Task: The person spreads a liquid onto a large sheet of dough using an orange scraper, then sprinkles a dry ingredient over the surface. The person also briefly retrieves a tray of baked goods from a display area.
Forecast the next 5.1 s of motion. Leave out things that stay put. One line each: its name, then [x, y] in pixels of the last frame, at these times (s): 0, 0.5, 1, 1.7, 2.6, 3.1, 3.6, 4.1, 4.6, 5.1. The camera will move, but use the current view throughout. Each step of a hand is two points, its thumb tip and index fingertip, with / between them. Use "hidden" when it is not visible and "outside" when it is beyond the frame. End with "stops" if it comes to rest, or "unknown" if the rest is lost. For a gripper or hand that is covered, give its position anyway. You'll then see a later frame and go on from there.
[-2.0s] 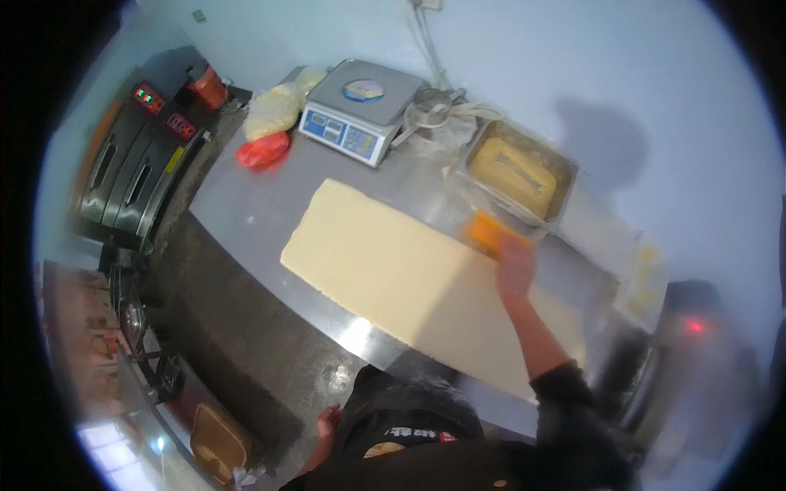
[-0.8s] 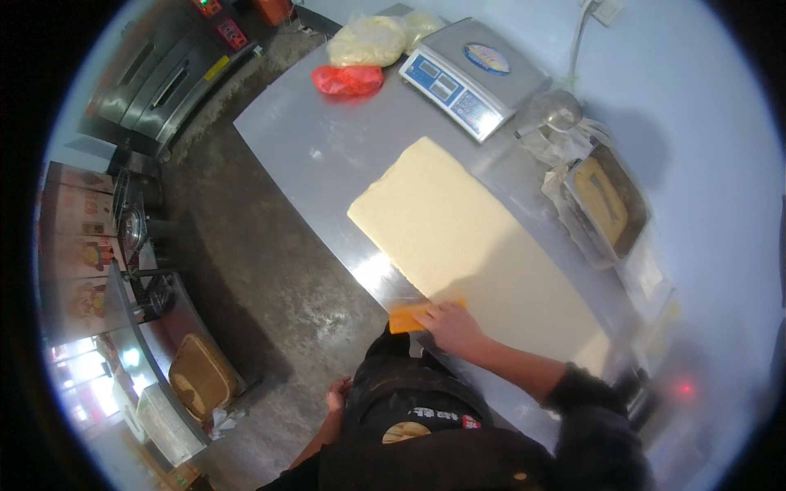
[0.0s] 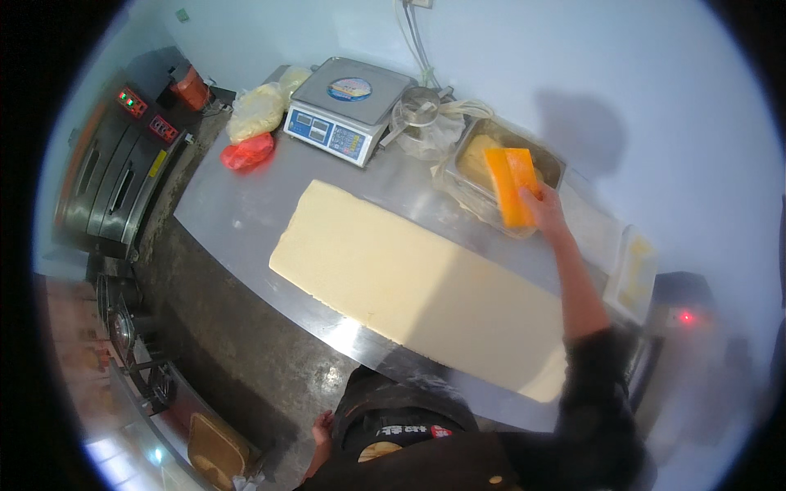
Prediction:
orange plastic scraper: [513, 187] [484, 238] [431, 287] [433, 282] [439, 254] [315, 210] [341, 213] [513, 292] [565, 353] [533, 392]
left hand: [322, 413]/[328, 406] [328, 417]/[331, 412] [327, 418]/[331, 414] [322, 418]/[330, 412] [330, 419]/[336, 414] [349, 454]/[357, 449] [350, 435]/[356, 430] [343, 405]/[352, 403] [364, 399]/[373, 399] [353, 386]/[362, 385]
right hand: [520, 191]/[517, 188] [502, 252]/[498, 236] [435, 308]/[437, 291] [447, 277]/[431, 274] [457, 265]/[445, 250] [332, 207]/[315, 208] [356, 213]/[341, 213] [528, 303]/[515, 300] [572, 366]/[568, 359] [531, 403]/[532, 394]

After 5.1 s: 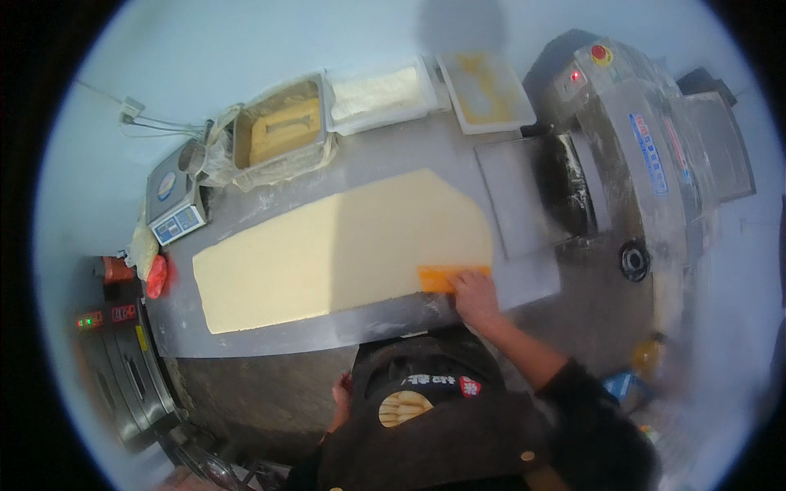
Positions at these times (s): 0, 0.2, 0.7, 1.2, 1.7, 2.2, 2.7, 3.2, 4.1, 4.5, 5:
orange plastic scraper: [452, 277] [422, 278] [348, 244] [280, 142] [393, 200] [427, 227] [313, 280] [287, 145] [464, 221] [454, 182] [478, 220]
left hand: [336, 372]/[345, 367] [320, 368]/[329, 364] [277, 338]/[281, 333] [246, 184]/[280, 166] [244, 208]/[273, 197] [266, 310]/[289, 306] [251, 311]/[272, 307] [244, 275]/[263, 264] [241, 261]/[267, 248] [299, 335]/[315, 323] [326, 338]/[344, 326]
right hand: [459, 289]/[453, 279] [426, 283]/[424, 276] [358, 241]/[344, 240] [280, 150]/[283, 142] [407, 208]/[402, 200] [439, 243]/[434, 233] [323, 271]/[319, 268] [282, 136]/[291, 134] [465, 235]/[467, 221] [468, 191]/[463, 185] [487, 236]/[488, 238]

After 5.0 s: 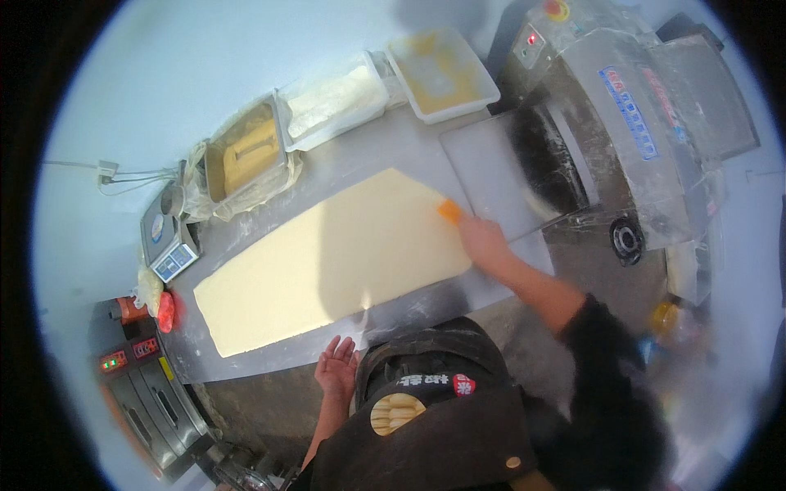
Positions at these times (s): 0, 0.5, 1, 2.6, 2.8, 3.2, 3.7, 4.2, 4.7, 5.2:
orange plastic scraper: [453, 214] [475, 265] [387, 182] [439, 217] [441, 254] [423, 184] [305, 230] [210, 335] [207, 244] [257, 196]
left hand: [320, 351]/[337, 337] [323, 348]/[341, 336] [321, 378]/[335, 364] [329, 378]/[342, 366] [329, 379]/[343, 366] [320, 396]/[330, 386] [311, 409]/[321, 403] [319, 424]/[326, 414] [293, 404]/[301, 397] [295, 408]/[303, 400]
right hand: [465, 229]/[468, 230] [486, 281]/[485, 276] [413, 179]/[403, 175] [453, 238]/[453, 230] [454, 269]/[454, 259] [430, 202]/[434, 192] [306, 241]/[311, 231] [207, 335]/[209, 328] [204, 239]/[207, 235] [267, 203]/[254, 192]

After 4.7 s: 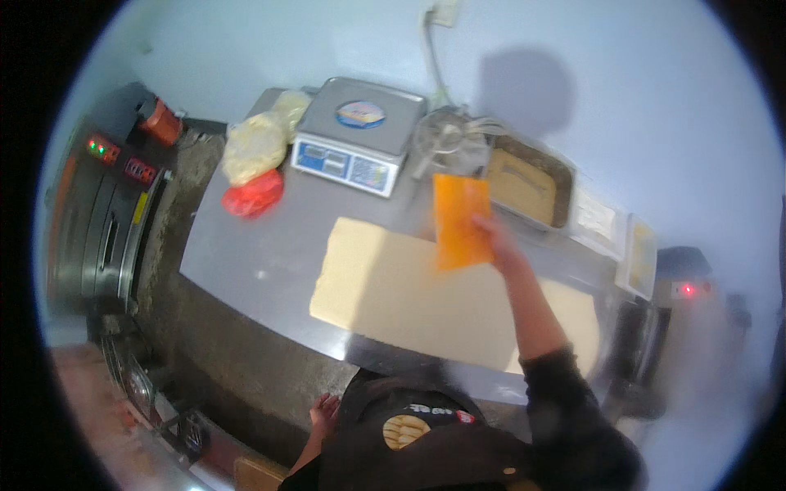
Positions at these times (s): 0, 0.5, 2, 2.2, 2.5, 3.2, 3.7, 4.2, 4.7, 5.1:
orange plastic scraper: [462, 221] [520, 229] [422, 259] [510, 208] [504, 222] [377, 345] [329, 307] [500, 352] [581, 383] [583, 321]
left hand: [320, 396]/[329, 391] [327, 403]/[333, 397] [316, 423]/[320, 414] [319, 423]/[324, 415] [341, 433]/[345, 425] [361, 445]/[369, 436] [365, 456]/[372, 447] [415, 451]/[419, 443] [432, 447]/[434, 439] [418, 441]/[420, 433]
right hand: [473, 217]/[463, 211] [522, 242]/[523, 225] [433, 252]/[426, 247] [510, 213]/[511, 204] [515, 243]/[512, 228] [387, 353]/[374, 341] [346, 289]/[329, 295] [514, 350]/[501, 354] [592, 377]/[586, 373] [591, 310]/[576, 312]

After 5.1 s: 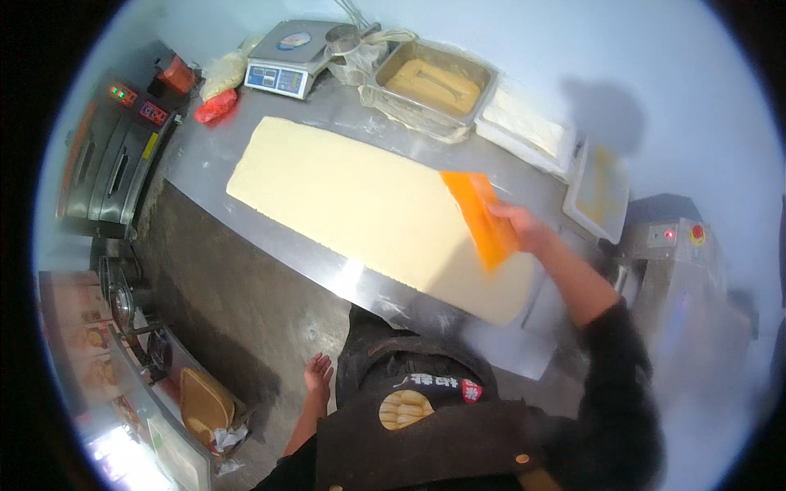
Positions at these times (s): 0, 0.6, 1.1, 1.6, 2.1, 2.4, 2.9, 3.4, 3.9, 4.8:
orange plastic scraper: [481, 218] [409, 119] [276, 148] [472, 255] [522, 300] [480, 146] [407, 94] [447, 195] [527, 271] [402, 122]
left hand: [311, 356]/[320, 351] [267, 276]/[270, 274] [268, 291]/[272, 289] [268, 304]/[275, 306] [277, 290]/[282, 291] [279, 261]/[283, 260] [355, 94]/[385, 111] [341, 112]/[370, 119] [292, 214]/[317, 217] [268, 241]/[280, 238]
right hand: [489, 202]/[472, 207] [419, 131]/[414, 118] [284, 152]/[274, 151] [481, 268]/[470, 263] [531, 306]/[531, 299] [492, 143]/[479, 140] [421, 102]/[419, 96] [452, 208]/[445, 198] [536, 277]/[528, 269] [417, 135]/[416, 124]

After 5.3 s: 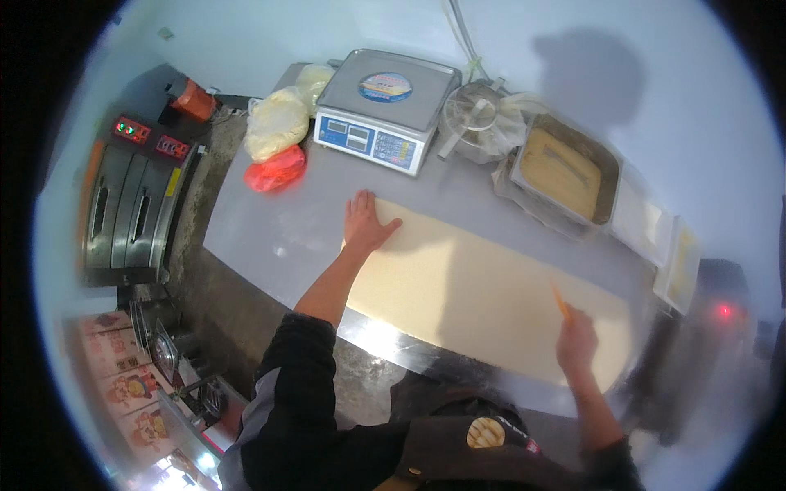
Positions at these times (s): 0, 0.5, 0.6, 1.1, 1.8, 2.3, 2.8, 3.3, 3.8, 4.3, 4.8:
orange plastic scraper: [561, 303] [565, 337] [570, 343] [591, 383] [584, 430] [579, 436] [584, 436] [609, 403] [568, 320] [504, 304] [492, 300]
left hand: [397, 222]/[371, 192] [461, 250]/[437, 219] [477, 257]/[455, 224] [556, 295]/[546, 260] [611, 331]/[618, 297] [604, 373]/[620, 344] [564, 403]/[595, 388] [511, 399]/[546, 376] [425, 354]/[404, 322] [381, 273]/[346, 250] [409, 224]/[377, 193]
right hand: [569, 322]/[567, 305] [566, 352]/[569, 343] [568, 359]/[574, 350] [585, 397]/[589, 391] [580, 437]/[578, 434] [574, 444]/[572, 441] [580, 443]/[579, 439] [605, 413]/[605, 406] [574, 337]/[572, 325] [509, 318]/[509, 305] [496, 314]/[496, 301]

